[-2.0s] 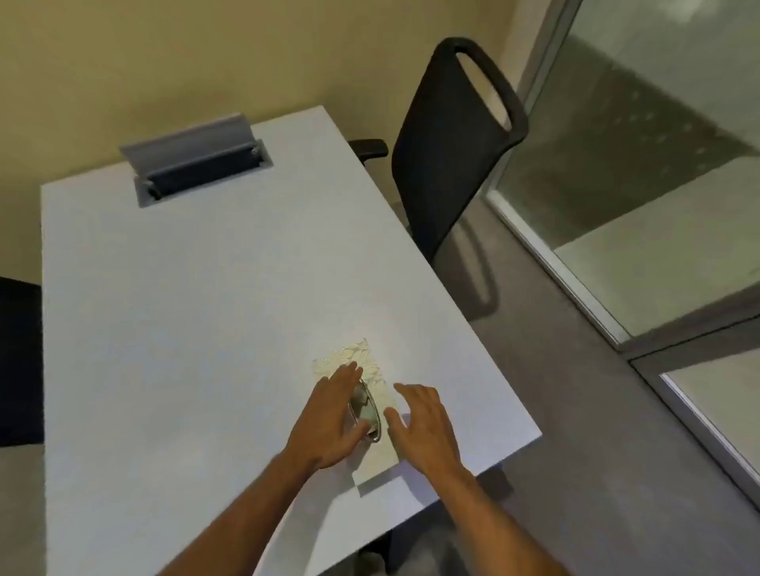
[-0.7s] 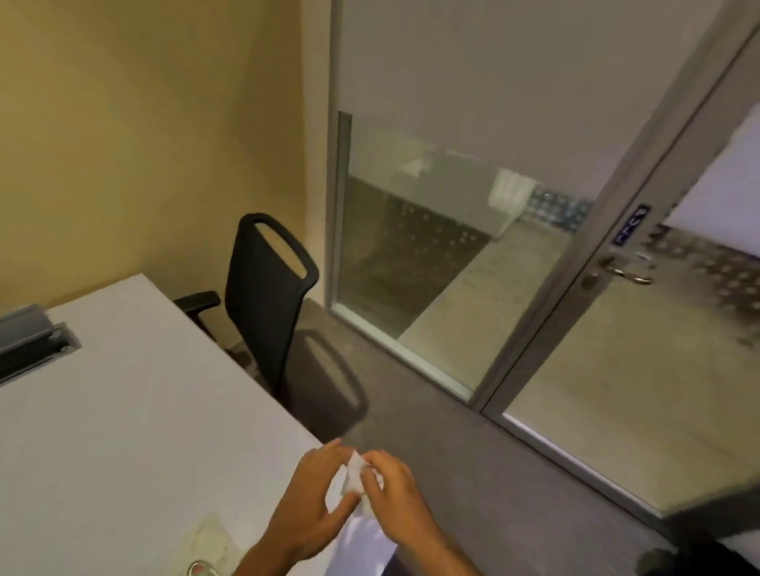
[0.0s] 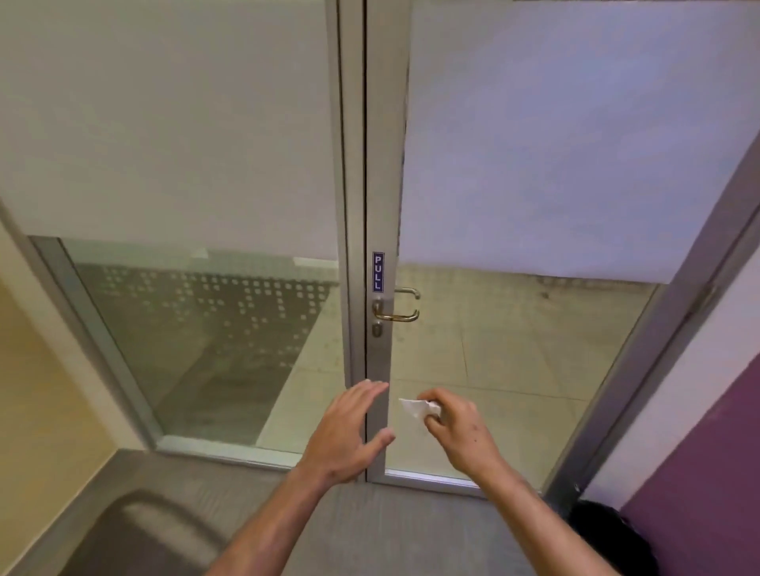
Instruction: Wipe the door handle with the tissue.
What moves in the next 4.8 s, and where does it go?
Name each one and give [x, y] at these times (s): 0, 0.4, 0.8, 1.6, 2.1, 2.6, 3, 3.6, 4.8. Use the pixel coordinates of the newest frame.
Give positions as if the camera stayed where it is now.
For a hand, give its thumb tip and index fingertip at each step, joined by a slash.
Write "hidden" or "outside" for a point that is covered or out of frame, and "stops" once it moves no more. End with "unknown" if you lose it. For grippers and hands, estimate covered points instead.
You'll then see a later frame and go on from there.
white paper tissue: [420, 409] [406, 322] [380, 301] [372, 308] [390, 320] [375, 309] [406, 315] [413, 309] [378, 310]
left hand: [392, 430]/[386, 383] [385, 333]/[381, 299] [370, 312]/[378, 283] [388, 259]/[407, 250] stops
right hand: [433, 423]/[419, 409] [408, 328]/[401, 320] [387, 304]/[385, 298] [376, 318]/[378, 314] [399, 323]/[393, 319] [384, 328]/[377, 316] [417, 319]/[410, 315] [421, 310]/[414, 309] [375, 316]/[377, 309]

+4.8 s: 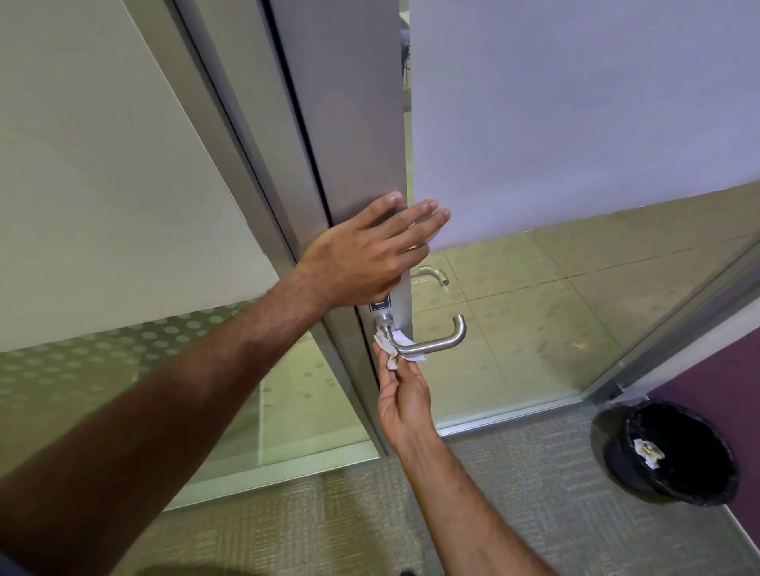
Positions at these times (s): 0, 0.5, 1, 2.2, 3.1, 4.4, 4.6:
white paper tissue: [393, 347] [432, 362] [379, 326] [449, 322] [389, 348] [467, 320] [478, 321]
right hand: [393, 358]/[388, 339] [433, 364]/[417, 357] [397, 342]/[383, 341] [472, 322]/[452, 331] [381, 356]/[381, 342] [476, 320]/[460, 320] [478, 335]/[470, 324]

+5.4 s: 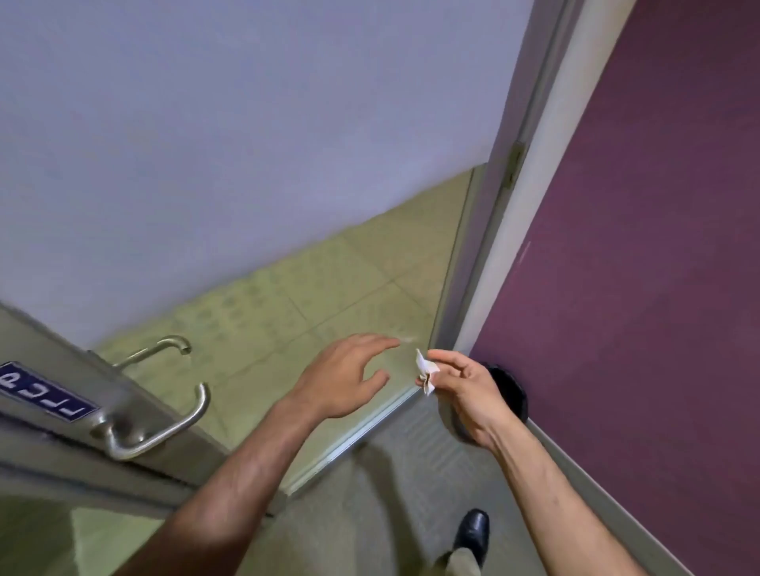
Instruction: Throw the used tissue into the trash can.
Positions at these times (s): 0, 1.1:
white paper tissue: [425, 372] [490, 419]
left hand: [385, 370]/[398, 339] [473, 415]/[473, 395]
right hand: [429, 383]/[426, 359] [498, 421]/[490, 421]

